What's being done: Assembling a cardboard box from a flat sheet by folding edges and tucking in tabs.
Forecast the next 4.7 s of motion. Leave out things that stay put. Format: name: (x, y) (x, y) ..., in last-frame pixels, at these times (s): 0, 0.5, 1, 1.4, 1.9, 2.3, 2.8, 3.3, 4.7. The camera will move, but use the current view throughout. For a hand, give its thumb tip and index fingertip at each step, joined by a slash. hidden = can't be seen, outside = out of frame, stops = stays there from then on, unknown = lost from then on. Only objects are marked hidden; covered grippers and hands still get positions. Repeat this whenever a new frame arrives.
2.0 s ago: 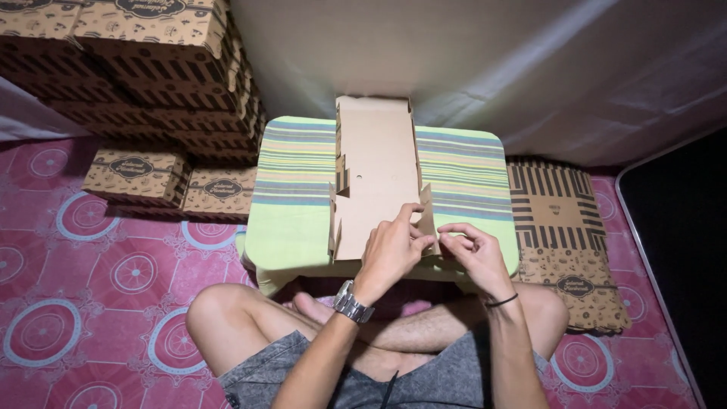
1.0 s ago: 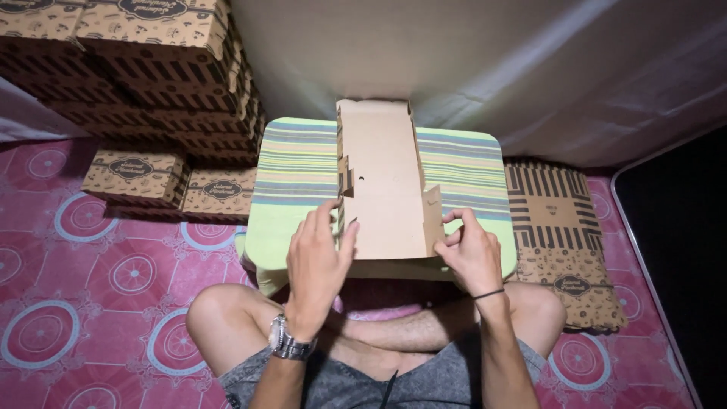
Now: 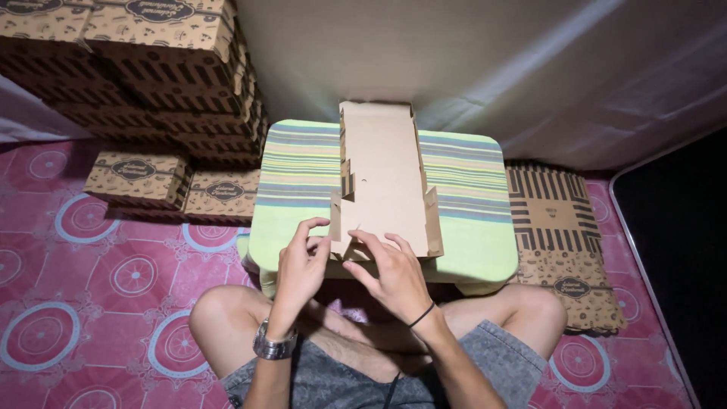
brown cardboard box with scalloped lid: (383, 182) (379, 182) (379, 183) (379, 184) (380, 182) (378, 183) (377, 181) (378, 183) (391, 195)
left hand: (325, 241)/(328, 225) (341, 251)/(331, 228) (343, 253)/(329, 233) (344, 256)/(329, 234) (341, 252)/(331, 234) (344, 254)/(336, 237) (338, 249)/(339, 243) (343, 247)/(339, 238) (334, 252)/(339, 230)
right hand: (351, 266)/(351, 232) (341, 258)/(353, 257) (345, 261)/(350, 250) (346, 262)/(351, 251) (347, 259)/(352, 248) (346, 263)/(349, 250) (345, 260)/(348, 244) (355, 249)/(350, 245) (436, 262)/(441, 233)

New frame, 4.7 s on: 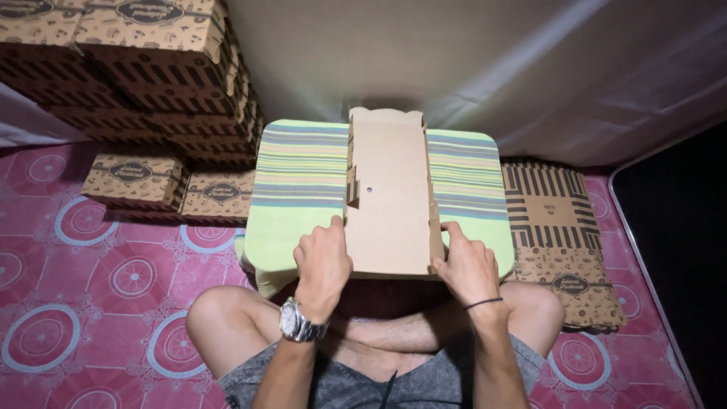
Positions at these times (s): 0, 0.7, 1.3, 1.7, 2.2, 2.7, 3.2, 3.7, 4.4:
brown cardboard box with scalloped lid: (390, 193) (386, 197) (388, 193) (392, 197) (395, 203) (390, 213) stops
left hand: (332, 251)/(337, 229) (367, 204)/(345, 174) (346, 207)/(346, 190) (355, 191)/(340, 211) (350, 189)/(345, 213) (346, 191)/(356, 165) (386, 208)/(389, 205) (379, 204)/(386, 204) (433, 218)/(432, 224)
right hand: (435, 260)/(440, 232) (423, 207)/(427, 183) (428, 199)/(435, 200) (425, 199)/(441, 210) (432, 196)/(431, 195) (429, 195)/(429, 160) (407, 212)/(408, 200) (407, 215)/(400, 200) (437, 222)/(442, 203)

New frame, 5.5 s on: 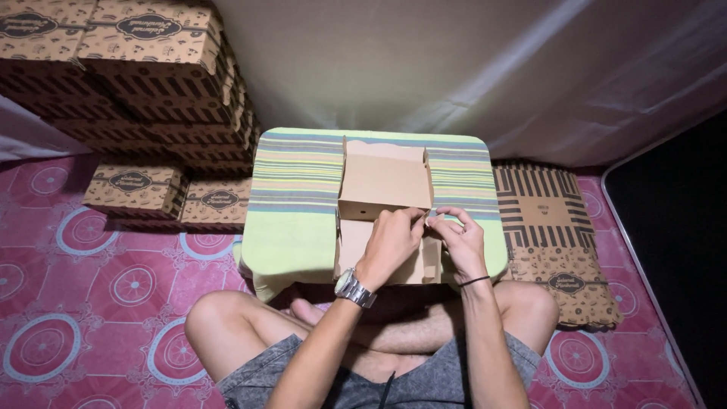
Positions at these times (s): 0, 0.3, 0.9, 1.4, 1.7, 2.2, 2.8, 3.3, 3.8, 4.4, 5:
left hand: (420, 221)/(427, 217) (420, 219)/(429, 223) (426, 223)/(427, 223) (429, 223)/(429, 220) (426, 227)/(430, 220) (425, 227)/(430, 214) (420, 228)/(428, 214) (382, 221)/(379, 214) (345, 218)/(336, 211) (346, 222)/(336, 207) (336, 227)/(331, 206)
right hand: (433, 222)/(439, 211) (435, 223)/(442, 212) (434, 224)/(440, 210) (436, 224)/(442, 208) (435, 226)/(438, 212) (442, 222)/(447, 212) (435, 225)/(433, 215) (430, 224)/(440, 204) (428, 223)/(436, 196) (433, 216)/(441, 184) (370, 232)/(364, 213)

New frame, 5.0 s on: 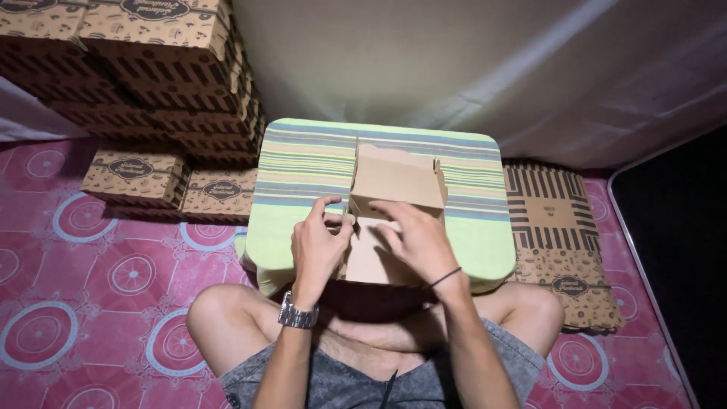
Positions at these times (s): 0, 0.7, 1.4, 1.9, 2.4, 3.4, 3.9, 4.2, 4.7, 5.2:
left hand: (347, 221)/(341, 199) (352, 219)/(339, 205) (349, 214)/(338, 205) (346, 217)/(341, 204) (353, 219)/(346, 222) (350, 216)/(348, 214) (348, 219)/(348, 204) stops
right hand: (380, 228)/(374, 208) (359, 223)/(362, 210) (360, 219)/(355, 211) (358, 223)/(355, 212) (360, 226)/(359, 221) (365, 232)/(361, 229) (372, 230)/(369, 224) (449, 216)/(455, 215) (439, 225)/(444, 231) (431, 226)/(443, 233)

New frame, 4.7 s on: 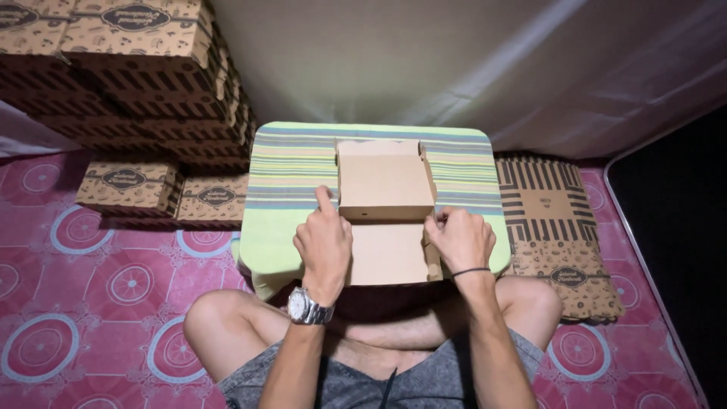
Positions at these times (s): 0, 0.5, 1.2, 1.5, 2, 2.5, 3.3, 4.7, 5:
brown cardboard box with scalloped lid: (386, 212) (389, 213) (386, 211) (384, 212) (385, 211) (387, 207) (395, 235) stops
left hand: (336, 221)/(330, 199) (337, 229)/(335, 202) (344, 222)/(333, 228) (339, 223)/(336, 232) (360, 230)/(330, 206) (339, 200)/(329, 176) (340, 212)/(344, 189) (330, 217)/(323, 220) (334, 214)/(325, 212)
right hand: (430, 221)/(437, 227) (422, 223)/(435, 229) (433, 219)/(439, 221) (430, 218)/(435, 227) (419, 223)/(438, 215) (437, 202)/(448, 167) (465, 199)/(460, 180) (481, 197)/(462, 187) (482, 196)/(462, 188)

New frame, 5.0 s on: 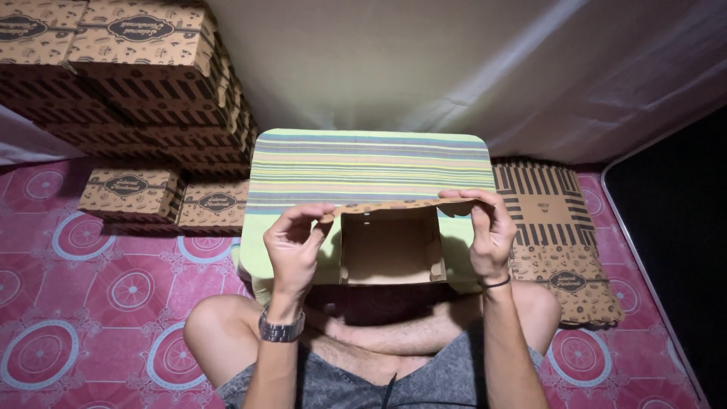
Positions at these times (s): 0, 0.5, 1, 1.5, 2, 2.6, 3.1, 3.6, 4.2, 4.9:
left hand: (333, 218)/(323, 216) (328, 212)/(331, 214) (345, 214)/(337, 213) (335, 224)/(338, 210) (337, 222)/(343, 216) (330, 219)/(331, 210) (331, 219)/(333, 208) (335, 222)/(336, 211) (340, 228)/(342, 221) (334, 230)/(335, 215)
right hand: (478, 199)/(458, 192) (472, 200)/(455, 191) (470, 214)/(461, 190) (463, 226)/(472, 212) (464, 219)/(475, 215) (460, 221)/(463, 226) (461, 218)/(462, 227) (460, 218)/(457, 234) (462, 218)/(472, 213) (457, 217)/(462, 205)

